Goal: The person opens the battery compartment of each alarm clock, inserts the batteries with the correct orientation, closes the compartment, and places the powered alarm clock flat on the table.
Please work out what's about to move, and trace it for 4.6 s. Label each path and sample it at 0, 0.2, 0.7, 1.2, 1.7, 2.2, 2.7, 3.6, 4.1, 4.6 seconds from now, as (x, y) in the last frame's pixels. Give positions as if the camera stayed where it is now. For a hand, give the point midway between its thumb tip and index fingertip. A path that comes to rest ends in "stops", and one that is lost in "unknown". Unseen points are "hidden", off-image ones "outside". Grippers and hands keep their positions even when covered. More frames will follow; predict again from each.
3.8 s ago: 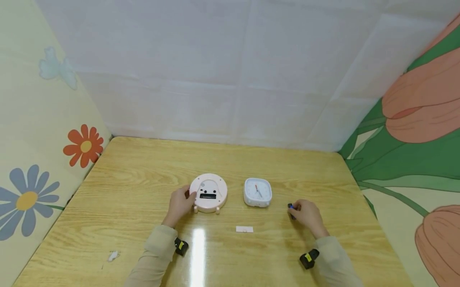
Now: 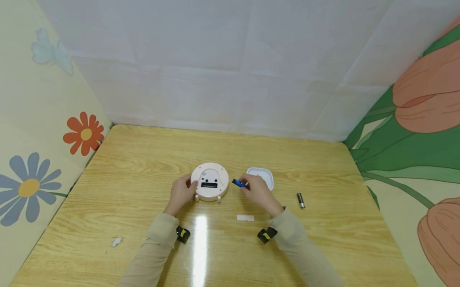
blue battery: (239, 184) (236, 184) (231, 183) (226, 185) (222, 185) (218, 185) (216, 185) (213, 185) (210, 184) (208, 185)
right hand: (240, 187) (238, 187) (233, 186) (229, 188) (225, 187) (221, 187) (219, 187) (217, 186) (216, 186) (213, 186)

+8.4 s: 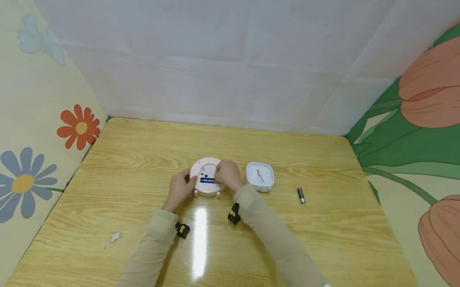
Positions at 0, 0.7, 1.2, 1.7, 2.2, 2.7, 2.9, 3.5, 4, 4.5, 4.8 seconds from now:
pink battery cover: hidden (244, 214) (244, 214) (244, 214) (244, 214) (244, 214) (245, 212) (242, 202) (234, 192) (226, 189) (222, 187)
right hand: (218, 180) (219, 179) (225, 184) (233, 195) (243, 208) (246, 212) (247, 214) (242, 205) (234, 196) (225, 192) (223, 190)

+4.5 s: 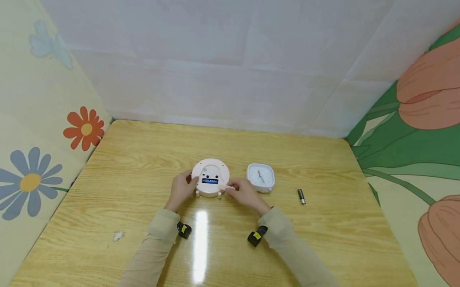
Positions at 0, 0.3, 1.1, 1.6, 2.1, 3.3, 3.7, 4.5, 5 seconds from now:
pink battery cover: (227, 188) (224, 187) (218, 184) (214, 181) (210, 181) (209, 180) stops
right hand: (227, 192) (225, 190) (222, 189) (219, 184) (215, 183) (216, 185) (217, 185) (215, 183) (209, 184)

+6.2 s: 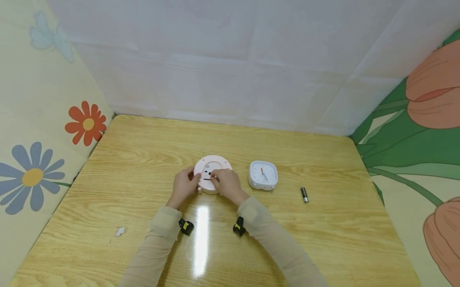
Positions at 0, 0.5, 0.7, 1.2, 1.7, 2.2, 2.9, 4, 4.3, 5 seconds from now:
right hand: (211, 179) (212, 179) (214, 178) (216, 180) (216, 181) (216, 182) (219, 182) (231, 169) (225, 171) (227, 173)

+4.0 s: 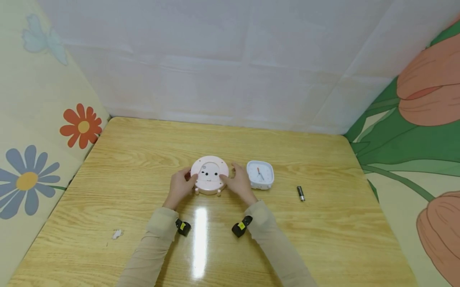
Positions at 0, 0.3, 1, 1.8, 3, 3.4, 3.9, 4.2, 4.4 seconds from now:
left hand: (196, 172) (196, 172) (196, 173) (196, 172) (195, 166) (196, 163) (199, 161) stops
right hand: (228, 170) (222, 171) (224, 174) (224, 174) (220, 175) (220, 174) (218, 173) (216, 176) (214, 176)

